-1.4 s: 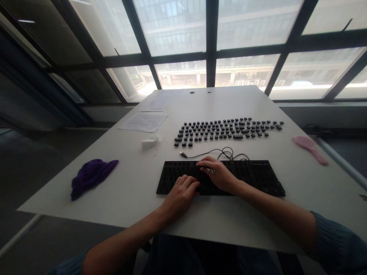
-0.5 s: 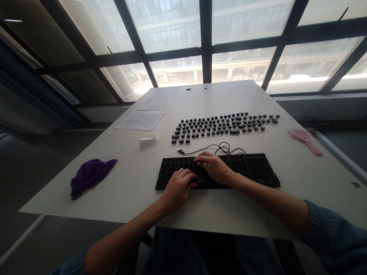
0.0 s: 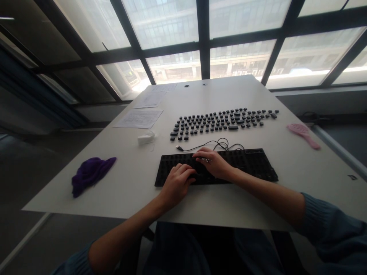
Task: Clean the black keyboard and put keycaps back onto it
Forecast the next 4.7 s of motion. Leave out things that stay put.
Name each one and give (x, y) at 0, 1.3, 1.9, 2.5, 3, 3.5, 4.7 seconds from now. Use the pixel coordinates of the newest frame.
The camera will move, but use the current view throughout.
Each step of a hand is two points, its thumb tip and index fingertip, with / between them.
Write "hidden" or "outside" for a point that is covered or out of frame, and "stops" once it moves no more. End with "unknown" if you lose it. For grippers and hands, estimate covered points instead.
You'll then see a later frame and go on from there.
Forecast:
metal keycap puller with black handle: (205, 160) (205, 159) (202, 165) (195, 186) (195, 189) (194, 189) (224, 144)
long black spacebar keycap: hidden (194, 172) (168, 151) (200, 135) stops
left hand: (193, 177)/(196, 175) (190, 173)/(193, 171) (173, 152)/(173, 148) (201, 137)/(202, 135) (202, 135)/(202, 133) (190, 137)/(191, 135) (184, 137)/(184, 132)
right hand: (196, 159)/(192, 159) (196, 159)/(192, 159) (195, 163)/(190, 162) (190, 180)/(184, 179) (189, 183)/(184, 181) (188, 186)/(184, 182) (210, 139)/(204, 137)

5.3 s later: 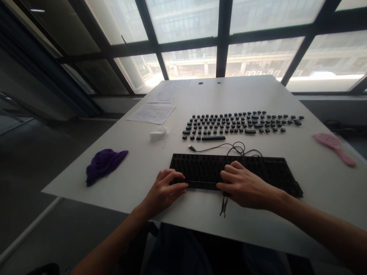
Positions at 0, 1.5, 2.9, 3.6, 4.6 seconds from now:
metal keycap puller with black handle: (225, 200) (290, 156) (280, 158) (246, 181) (245, 184)
left hand: (182, 189)/(186, 187) (162, 149)/(160, 151) (213, 156)/(211, 158) (236, 176)/(238, 179) (235, 179)/(234, 181)
right hand: (224, 189)/(223, 191) (274, 153)/(271, 153) (266, 156)/(258, 155) (251, 175)/(247, 181) (249, 178)/(247, 182)

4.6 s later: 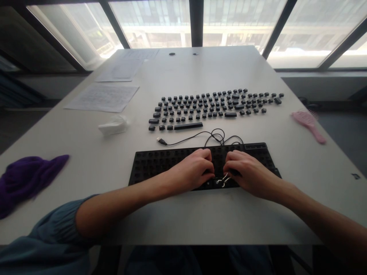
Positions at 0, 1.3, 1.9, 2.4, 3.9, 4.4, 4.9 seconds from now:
metal keycap puller with black handle: (225, 179) (223, 168) (278, 143) (254, 163) (230, 168) (225, 170) (222, 167)
left hand: (214, 177)/(213, 179) (213, 175)/(214, 171) (213, 180)/(214, 181) (214, 190)/(214, 182) (213, 188)/(213, 182) (208, 174)/(210, 177) (213, 175)/(214, 178)
right hand: (229, 171)/(227, 177) (226, 171)/(229, 174) (258, 146)/(243, 154) (233, 165)/(232, 170) (229, 172)/(227, 171) (227, 174)/(227, 174) (226, 172)/(230, 178)

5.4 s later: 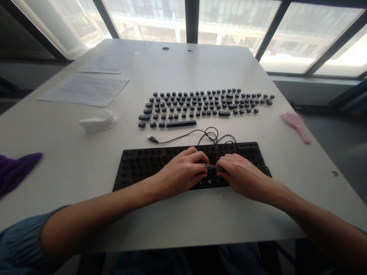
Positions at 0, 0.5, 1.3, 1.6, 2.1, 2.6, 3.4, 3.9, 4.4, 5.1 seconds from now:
metal keycap puller with black handle: (214, 167) (214, 166) (212, 165) (213, 165) (213, 164) (234, 153) (279, 119) (272, 122) (223, 172) (214, 198)
left hand: (205, 174)/(207, 176) (206, 174)/(206, 179) (207, 173)/(204, 175) (207, 174)/(205, 176) (205, 174)/(205, 174) (207, 170)/(207, 172) (146, 115)/(147, 113) (197, 194)/(199, 181) (195, 188)/(199, 182) (192, 185)/(198, 182)
right hand: (219, 171)/(221, 175) (219, 172)/(223, 177) (219, 172)/(222, 176) (219, 172)/(222, 176) (219, 171)/(222, 176) (224, 158)/(226, 161) (270, 117)/(256, 123) (264, 121)/(250, 126) (222, 171)/(211, 166) (207, 199)/(198, 188)

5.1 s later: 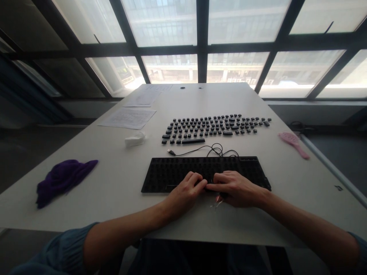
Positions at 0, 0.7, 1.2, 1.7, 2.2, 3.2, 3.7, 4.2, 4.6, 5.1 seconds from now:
metal keycap puller with black handle: (220, 199) (219, 202) (231, 190) (231, 187) (230, 193) (226, 196) (225, 195) (226, 194) (232, 191) (240, 186)
small black keycap: hidden (201, 168) (210, 136) (210, 138) stops
small black keycap: hidden hidden hidden hidden hidden hidden (212, 185) (208, 158) (218, 132) (216, 137)
left hand: (202, 189)/(206, 187) (199, 169)/(203, 166) (211, 139)/(213, 137) (210, 139)/(212, 136) (212, 190)/(214, 182) (209, 188)/(211, 187) (209, 187)/(211, 186) (207, 162)/(210, 158) (217, 136)/(219, 132) (216, 140)/(217, 136)
right hand: (214, 200)/(206, 190) (213, 202)/(206, 189) (225, 185)/(221, 179) (225, 183)/(222, 178) (224, 185)/(220, 185) (220, 190)/(215, 189) (220, 189)/(215, 188) (221, 189)/(213, 188) (224, 187)/(217, 179) (231, 181)/(225, 176)

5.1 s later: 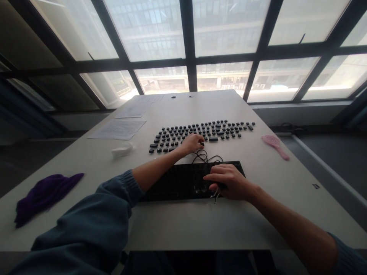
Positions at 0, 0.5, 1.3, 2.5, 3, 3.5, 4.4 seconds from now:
metal keycap puller with black handle: (218, 192) (219, 191) (212, 203) (213, 201) (211, 205) (215, 198) (224, 181)
small black keycap: hidden hidden hidden (198, 188) (205, 141) (211, 142) (209, 144)
left hand: (203, 147)/(204, 142) (202, 191)/(201, 187) (201, 195)/(202, 193) (198, 191)/(201, 191) (205, 144)/(206, 141) (211, 145)/(211, 144) (208, 201)/(210, 190)
right hand: (209, 187)/(205, 183) (210, 185)/(209, 186) (204, 198)/(212, 199) (206, 194)/(216, 198) (204, 199)/(206, 197) (205, 196)/(208, 191) (214, 176)/(219, 184)

